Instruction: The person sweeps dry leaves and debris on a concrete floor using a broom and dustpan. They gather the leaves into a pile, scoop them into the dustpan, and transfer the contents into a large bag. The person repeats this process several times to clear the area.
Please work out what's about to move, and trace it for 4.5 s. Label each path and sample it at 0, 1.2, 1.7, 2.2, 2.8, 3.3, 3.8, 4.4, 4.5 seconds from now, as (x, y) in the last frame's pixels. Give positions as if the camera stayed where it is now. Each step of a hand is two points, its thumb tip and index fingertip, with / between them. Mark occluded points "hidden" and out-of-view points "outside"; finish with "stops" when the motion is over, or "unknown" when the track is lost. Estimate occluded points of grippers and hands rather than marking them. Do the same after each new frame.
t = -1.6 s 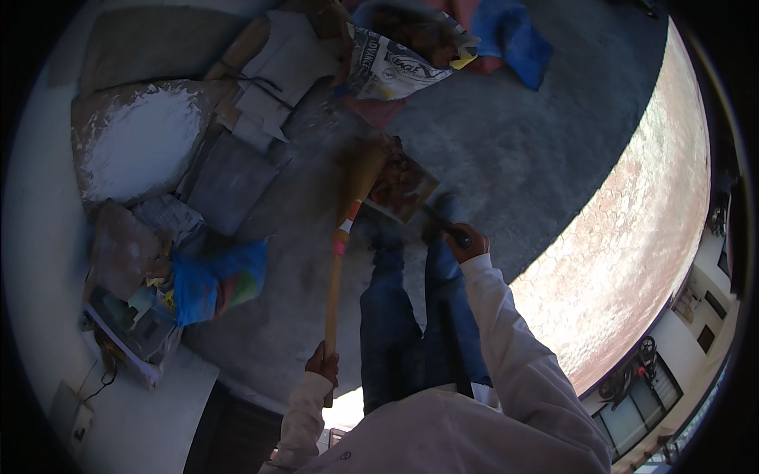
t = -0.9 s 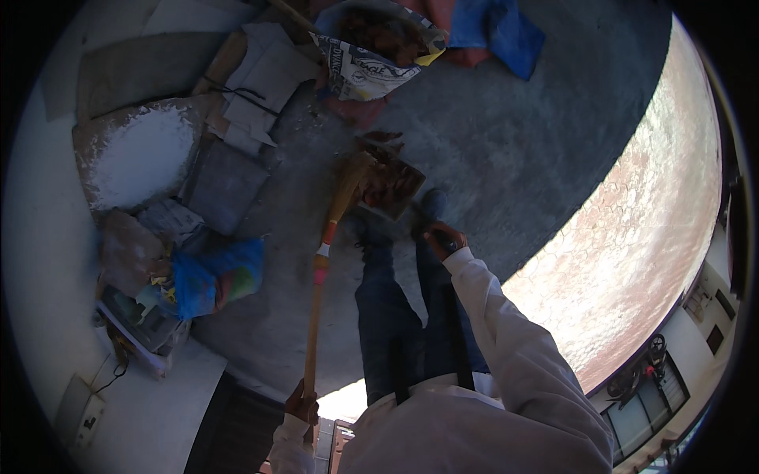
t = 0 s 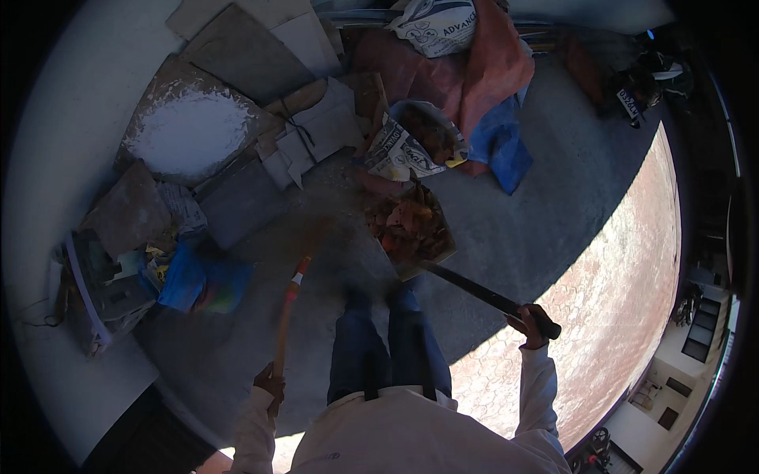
straw broom with wooden handle: (292, 292) (249, 199) (249, 186) stops
dustpan with long black handle: (413, 235) (430, 169) (437, 158) (445, 155) (430, 131) (423, 85) (404, 62) (416, 87) (408, 79)
printed white sack: (413, 142) (413, 142) (413, 142) (419, 149) (399, 148) stops
pile of dry brown leaves: (406, 224) (428, 164) (436, 156) (442, 155) (428, 134) (423, 94) (403, 65) (411, 88) (403, 80)
left hand: (281, 379)/(279, 363) (185, 155)/(200, 155) (295, 151)/(290, 155) (392, 145)/(381, 142) (382, 165)/(380, 167) (389, 167)/(386, 170) (390, 156)/(386, 159) (394, 162)/(392, 166) (393, 163)/(391, 166)
right hand: (524, 311)/(523, 309) (571, 258)/(569, 262) (559, 257)/(561, 258) (577, 238)/(576, 242) (576, 138)/(571, 149) (521, 39)/(520, 53) (448, 7)/(455, 14) (455, 67)/(465, 77) (436, 65)/(447, 71)

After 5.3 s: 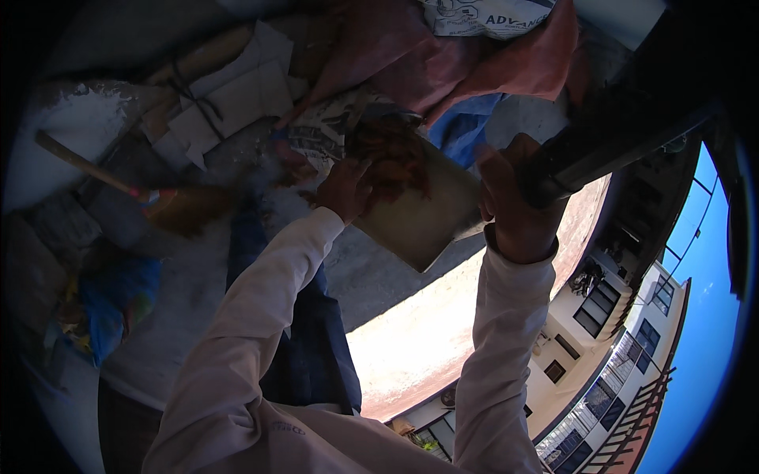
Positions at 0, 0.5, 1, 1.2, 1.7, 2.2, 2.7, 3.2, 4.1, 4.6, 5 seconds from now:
straw broom with wooden handle: (134, 193) (134, 193) (134, 193) (134, 193) (134, 193) (134, 193) (134, 193) (134, 193) (134, 187) (138, 219) (168, 298)
dustpan with long black handle: (415, 201) (471, 212) (513, 232) (484, 221) (470, 252) (454, 271) (475, 250) (436, 261) (366, 280) (346, 271) (355, 280)
printed white sack: (338, 133) (338, 133) (338, 133) (338, 133) (363, 144) (339, 136) (359, 140) stops
pile of dry brown leaves: (389, 162) (377, 133) (373, 130) (372, 136) (407, 163) (380, 156) (390, 147) stops
left hand: (372, 183)/(372, 162) (412, 172)/(420, 159) (387, 161)/(391, 146) (372, 157)/(377, 144) (400, 120)/(409, 96) (372, 141)/(373, 131) (390, 152)/(389, 137) (198, 239)/(189, 220) (68, 156)/(71, 135) (74, 249)/(65, 238) (173, 398)/(167, 402)
right hand: (486, 155)/(509, 180) (484, 116)/(499, 122) (624, 207)/(619, 232) (626, 284)/(615, 292) (543, 341)/(545, 337) (511, 344)/(513, 336) (508, 317)/(504, 322) (478, 317)/(473, 318) (431, 352)/(434, 346) (416, 346)/(416, 341) (401, 345)/(405, 343)

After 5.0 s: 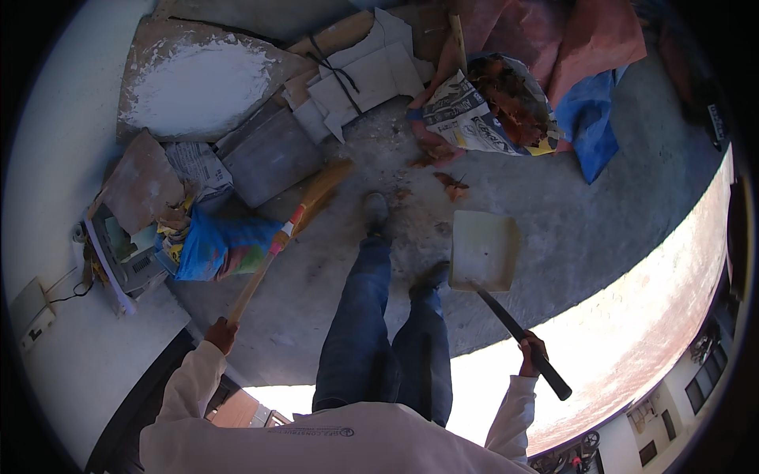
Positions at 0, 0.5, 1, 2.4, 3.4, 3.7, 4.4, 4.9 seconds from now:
straw broom with wooden handle: (280, 242) (309, 271) (362, 257) (355, 182) (384, 226) (412, 250) (482, 311) (514, 320)
dustpan with long black handle: (484, 252) (506, 291) (494, 308) (419, 269) (414, 254) (426, 264) (404, 267) (383, 279)
left hand: (236, 323)/(228, 327) (325, 330)/(328, 338) (358, 332)/(356, 342) (284, 247)/(283, 231) (329, 327)/(325, 321) (380, 366)/(372, 363) (397, 382)/(373, 366) (358, 345)/(352, 340)
right hand: (523, 342)/(527, 340) (521, 359)/(527, 358) (503, 360)/(511, 356) (418, 317)/(426, 312) (379, 334)/(386, 316) (407, 334)/(414, 317) (491, 404)/(491, 391) (517, 383)/(518, 377)

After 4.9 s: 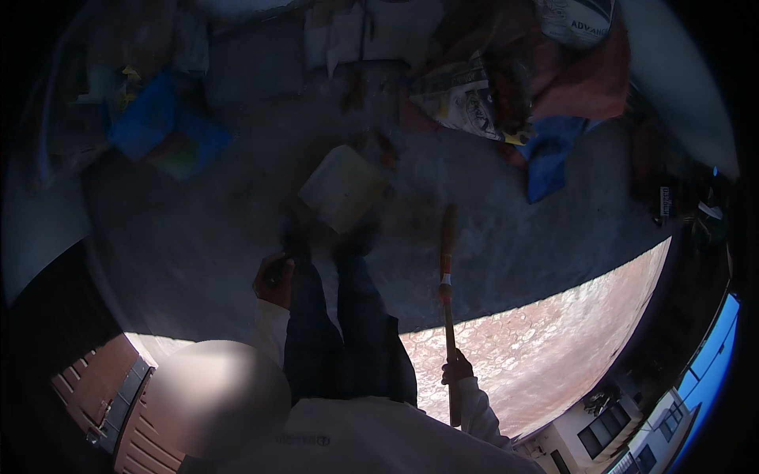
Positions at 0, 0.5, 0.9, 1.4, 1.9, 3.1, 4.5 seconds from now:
straw broom with wooden handle: (446, 294) (437, 247) (345, 211) (365, 217) (377, 129) (318, 193) (353, 207)
dustpan with long black handle: (343, 190) (283, 149) (271, 130) (252, 127) (286, 137) (251, 153) (226, 162)
left hand: (289, 262)/(283, 256) (248, 193)/(243, 182) (277, 177)/(274, 161) (237, 164)/(231, 157) (274, 172)/(264, 168) (254, 191)/(247, 184) (208, 196)/(203, 191)
right hand: (449, 357)/(449, 352) (429, 287)/(423, 293) (328, 271)/(341, 253) (390, 330)/(398, 302) (381, 189)/(388, 171) (350, 260)/(351, 246) (378, 305)/(384, 279)

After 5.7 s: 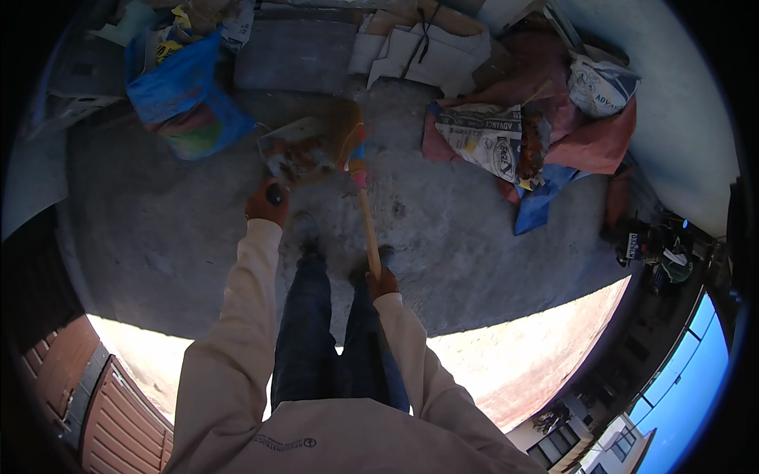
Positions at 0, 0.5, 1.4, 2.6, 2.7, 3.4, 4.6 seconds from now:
straw broom with wooden handle: (361, 180) (438, 196) (434, 252) (376, 244) (371, 243) (331, 250) (350, 240)
left hand: (286, 189)/(277, 181) (280, 189)/(272, 181) (250, 188)/(248, 178) (268, 145)/(269, 142) (267, 153)/(269, 150) (272, 159)/(271, 151) (259, 153)/(259, 144)
right hand: (369, 273)/(378, 271) (420, 298)/(422, 303) (430, 349)/(422, 352) (346, 278)/(347, 278) (338, 277)/(340, 277) (339, 364)/(337, 347) (368, 343)/(362, 327)

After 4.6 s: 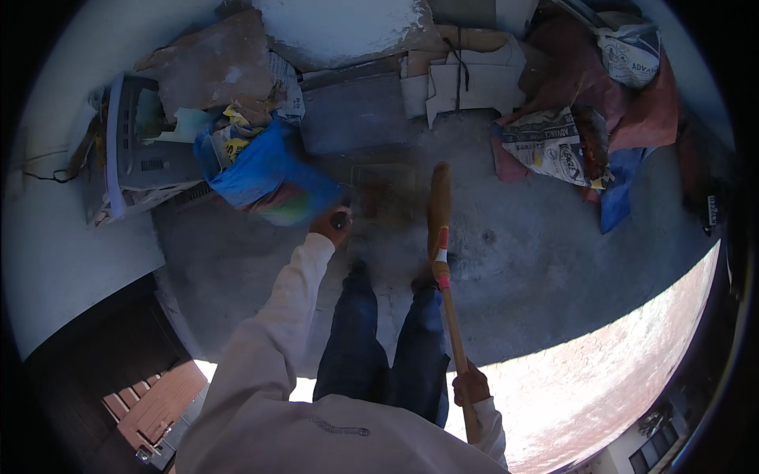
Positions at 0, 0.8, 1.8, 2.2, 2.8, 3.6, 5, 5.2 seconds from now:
straw broom with wooden handle: (444, 280) (408, 254) (522, 172) (507, 106) (464, 65) (456, 59) stops
dustpan with long black handle: (382, 194) (377, 179) (390, 184) (392, 183) (392, 183) (392, 183) hidden hidden
left hand: (348, 222)/(345, 214) (329, 212)/(326, 205) (352, 228)/(340, 221) (415, 267)/(406, 263) (453, 342)/(450, 342) (355, 353)/(352, 348) (573, 85)/(550, 64) (586, 91)/(577, 93)
right hand: (464, 370)/(459, 356) (434, 342)/(429, 337) (620, 237)/(611, 210) (581, 50)/(574, 47) (496, 21)/(482, 8) (541, 340)/(539, 340) (599, 198)/(600, 198) (598, 179)/(603, 181)

